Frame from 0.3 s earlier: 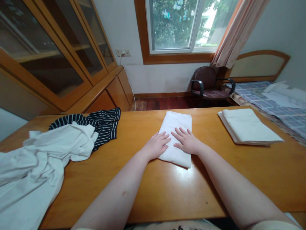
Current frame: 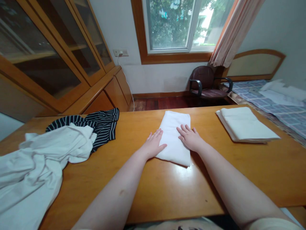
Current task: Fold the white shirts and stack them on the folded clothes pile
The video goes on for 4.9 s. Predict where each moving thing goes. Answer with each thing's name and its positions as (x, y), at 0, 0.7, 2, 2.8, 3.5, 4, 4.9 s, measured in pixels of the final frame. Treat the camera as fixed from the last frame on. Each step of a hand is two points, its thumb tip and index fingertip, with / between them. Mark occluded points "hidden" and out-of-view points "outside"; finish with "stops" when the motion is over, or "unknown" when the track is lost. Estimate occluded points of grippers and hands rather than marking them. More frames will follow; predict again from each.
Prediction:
left hand: (166, 145)/(163, 131) (167, 146)/(164, 131) (179, 161)/(181, 147) (178, 158)/(177, 142) (155, 132)/(157, 130) (157, 135)/(158, 133) (154, 152)/(153, 151)
right hand: (179, 136)/(177, 128) (174, 161)/(172, 135) (183, 133)/(184, 135) (176, 137)/(173, 131) (177, 141)/(176, 130) (180, 136)/(183, 134) (180, 137)/(183, 133)

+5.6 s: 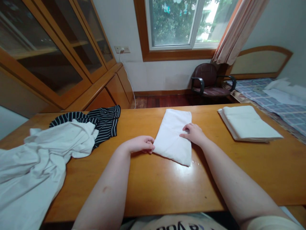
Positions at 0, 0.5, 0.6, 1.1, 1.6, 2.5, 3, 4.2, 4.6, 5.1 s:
folded white shirt: (174, 135) (174, 136) (174, 135) (174, 135) (175, 135) (179, 140) (175, 128) (170, 126) (170, 129) (170, 131)
left hand: (156, 148)/(155, 147) (154, 150)/(152, 148) (155, 143)/(152, 143) (169, 150)/(170, 135) (167, 141)/(167, 131) (166, 147)/(174, 142) (161, 134)/(162, 133) (157, 128)/(155, 132) (158, 129)/(156, 136) (157, 130)/(156, 139)
right hand: (181, 135)/(184, 131) (181, 135)/(184, 131) (181, 135)/(184, 131) (181, 135)/(184, 131) (182, 133)/(184, 131) (183, 133)/(182, 133) (196, 120)/(183, 125) (181, 128)/(180, 127) (182, 126)/(182, 128) (184, 128)/(184, 125)

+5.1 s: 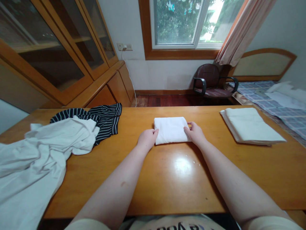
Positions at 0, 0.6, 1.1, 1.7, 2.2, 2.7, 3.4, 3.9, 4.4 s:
folded white shirt: (171, 130) (173, 132) (171, 132) (175, 142) (175, 145) (176, 147) (173, 147) stops
left hand: (158, 130)/(156, 138) (160, 130)/(161, 122) (161, 133)/(159, 123) (162, 135)/(161, 133) (162, 133)/(162, 130) (166, 138)/(169, 134) (178, 161)/(176, 136) (172, 146)/(170, 131) (172, 155)/(168, 130)
right hand: (185, 128)/(186, 125) (185, 127)/(185, 119) (182, 132)/(182, 123) (186, 130)/(188, 134) (181, 132)/(180, 130) (180, 132)/(181, 134) (180, 132)/(180, 133) (179, 132)/(180, 132) (170, 163)/(168, 131)

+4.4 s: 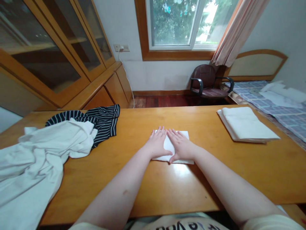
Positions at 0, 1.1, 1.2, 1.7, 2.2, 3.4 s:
folded white shirt: (172, 146) (173, 146) (173, 147) (170, 135) (169, 137) (173, 145)
left hand: (172, 155)/(167, 130) (161, 159)/(161, 130) (161, 159)/(161, 130) (155, 134)/(148, 121) (152, 129)/(148, 131) (161, 134)/(168, 132)
right hand: (169, 163)/(167, 132) (188, 163)/(178, 132) (189, 162)/(180, 131) (179, 137)/(181, 130) (179, 133)/(179, 131) (180, 133)/(173, 131)

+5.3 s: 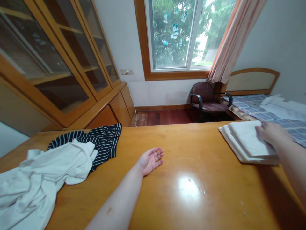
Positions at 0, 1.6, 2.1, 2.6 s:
white long-sleeved shirt: (42, 179) (43, 173) (62, 170) (97, 165)
left hand: (155, 149)/(159, 149) (81, 167)/(66, 163) unknown

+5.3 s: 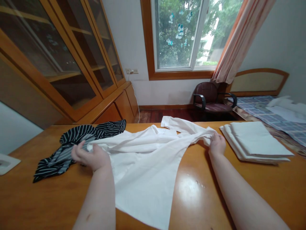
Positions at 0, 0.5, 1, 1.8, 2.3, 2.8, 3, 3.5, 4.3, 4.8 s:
white long-sleeved shirt: (143, 163) (145, 164) (147, 161) (147, 161) (151, 161) (158, 159) (160, 157) (160, 153) (161, 151) (160, 151)
left hand: (94, 144)/(85, 141) (144, 155)/(143, 143) (137, 149)/(131, 140) (138, 149)/(132, 140) (141, 162)/(148, 151) (144, 160)/(146, 149) (147, 162)/(148, 147) (150, 155)/(149, 152) (143, 157)/(139, 144) (138, 153)/(137, 144)
right hand: (215, 132)/(213, 134) (188, 142)/(191, 135) (220, 132)/(213, 137) (181, 150)/(185, 146) (186, 143)/(188, 141) (185, 144)/(187, 138) (186, 142)/(186, 138) (179, 150)/(185, 143) (188, 162)/(193, 138) (187, 155)/(190, 137)

